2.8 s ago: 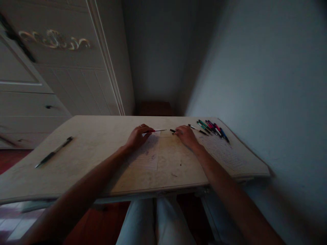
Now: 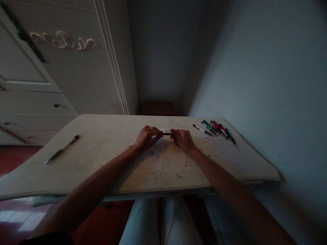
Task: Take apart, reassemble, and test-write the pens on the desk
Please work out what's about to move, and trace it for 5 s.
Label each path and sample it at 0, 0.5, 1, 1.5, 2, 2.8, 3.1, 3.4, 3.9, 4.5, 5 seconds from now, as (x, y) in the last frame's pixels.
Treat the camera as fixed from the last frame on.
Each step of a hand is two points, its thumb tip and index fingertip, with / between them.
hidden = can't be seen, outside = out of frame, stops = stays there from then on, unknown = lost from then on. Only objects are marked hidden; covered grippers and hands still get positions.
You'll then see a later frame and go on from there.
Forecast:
left hand: (163, 135)/(164, 134) (161, 135)/(162, 133) (162, 136)/(163, 135) (161, 136)/(162, 135) (161, 136)/(162, 135) (159, 135)/(160, 134) (160, 136)/(160, 136) (161, 136)/(160, 136) (161, 134)/(160, 126) (157, 130)/(157, 129) (154, 127)/(154, 127)
right hand: (171, 129)/(171, 138) (170, 133)/(170, 135) (170, 134)/(171, 132) (170, 135)/(170, 133) (170, 135)/(170, 135) (170, 133)/(170, 137) (167, 137)/(166, 135) (165, 137)/(165, 137) (170, 131)/(168, 134) (170, 132)/(168, 136) (174, 134)/(172, 133)

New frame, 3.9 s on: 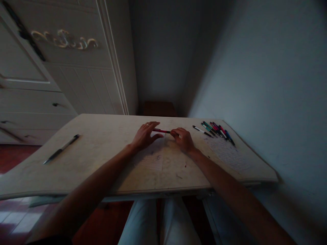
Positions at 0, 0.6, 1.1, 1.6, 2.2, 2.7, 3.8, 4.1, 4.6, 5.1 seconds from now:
left hand: (162, 135)/(160, 126) (158, 131)/(158, 130) (154, 128)/(154, 127) (153, 130)/(154, 128) (153, 130)/(153, 128) (154, 130)/(153, 128) (159, 135)/(157, 126) (155, 127)/(154, 133) (158, 132)/(157, 127) (156, 133)/(156, 125)
right hand: (170, 132)/(168, 135) (170, 133)/(168, 137) (174, 135)/(172, 134) (174, 133)/(174, 134) (174, 134)/(173, 134) (174, 133)/(172, 133) (174, 129)/(174, 135) (177, 127)/(176, 133) stops

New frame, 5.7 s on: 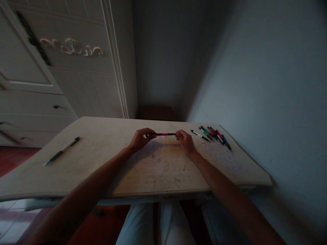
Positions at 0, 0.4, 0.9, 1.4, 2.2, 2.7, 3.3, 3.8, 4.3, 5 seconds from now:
red ballpoint pen: (163, 134) (161, 132) (141, 139) (141, 137) (147, 139) (150, 139) (154, 140) (170, 122) (198, 120) (213, 135)
black pen grip section: (172, 134) (169, 135) (145, 144) (147, 143) (152, 145) (155, 145) (158, 148) (173, 128) (200, 126) hidden
left hand: (157, 136)/(156, 135) (155, 129)/(154, 130) (134, 122)/(134, 124) (134, 124)/(134, 123) (140, 125)/(145, 124) (144, 128)/(148, 124) (145, 120)/(156, 124) (143, 120)/(155, 123) (136, 119)/(142, 119) (135, 121)/(138, 120)
right hand: (176, 131)/(176, 137) (174, 133)/(173, 140) (173, 134)/(172, 142) (171, 136)/(171, 144) (170, 138)/(170, 145) (168, 140)/(168, 147) (158, 156)/(160, 152) (174, 133)/(172, 133) (200, 128)/(200, 128) (212, 139)/(210, 139)

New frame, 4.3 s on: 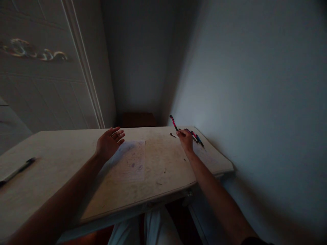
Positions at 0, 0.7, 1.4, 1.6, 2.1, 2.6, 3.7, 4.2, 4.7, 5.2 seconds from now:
red ballpoint pen: (174, 124) (189, 136) (182, 138) stops
black and white pen: (11, 176) (11, 176) (11, 176) (11, 176) outside (47, 145) (119, 139) (115, 139) (110, 139) (109, 138)
left hand: (112, 129)/(119, 129) (111, 131)/(114, 130) (112, 134)/(113, 132) (93, 139)/(93, 137) (3, 189)/outside (60, 151)/(56, 151) (129, 139)/(124, 139) (124, 137)/(122, 138) (122, 136)/(120, 139) (121, 134)/(120, 139)
right hand: (177, 132)/(177, 131) (189, 140)/(187, 140) (167, 136)/(170, 149) (147, 143)/(156, 155) (143, 153)/(150, 161) (144, 149)/(152, 160) (148, 142)/(154, 154) (149, 143)/(154, 155) (152, 143)/(155, 155) (154, 142)/(156, 154)

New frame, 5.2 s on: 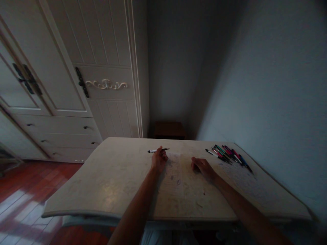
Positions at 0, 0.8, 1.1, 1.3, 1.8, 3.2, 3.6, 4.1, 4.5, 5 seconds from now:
black and white pen: (158, 150) (165, 151) (168, 152) (169, 153) (169, 153) (180, 160) (183, 157) (183, 161) (183, 165) (181, 165)
left hand: (163, 145)/(162, 150) (170, 148)/(166, 150) (172, 151)/(169, 149) (172, 153)/(170, 149) (172, 153)/(171, 148) (183, 161)/(182, 157) (181, 157)/(171, 142) (183, 162)/(185, 161) (183, 164)/(183, 166) (182, 164)/(183, 166)
right hand: (192, 158)/(193, 169) (188, 161)/(191, 170) (186, 163)/(186, 165) (185, 164)/(185, 167) (184, 166)/(183, 167) (191, 157)/(191, 166) (192, 153)/(195, 162) (190, 156)/(192, 166) (190, 158)/(192, 167) (188, 159)/(187, 161)

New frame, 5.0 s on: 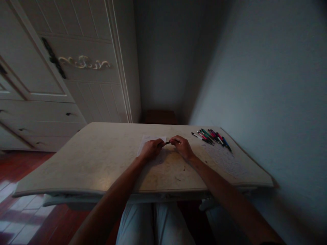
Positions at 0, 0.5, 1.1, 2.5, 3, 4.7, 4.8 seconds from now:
left hand: (165, 145)/(165, 147) (166, 145)/(166, 143) (163, 146)/(164, 146) (162, 145)/(162, 148) (164, 146)/(165, 144) (160, 146)/(160, 153) (161, 146)/(161, 150)
right hand: (170, 140)/(170, 142) (172, 137)/(173, 146) (170, 142)/(170, 147) (170, 144)/(170, 148) (170, 142)/(168, 141) (166, 146)/(166, 148) (168, 146)/(166, 148)

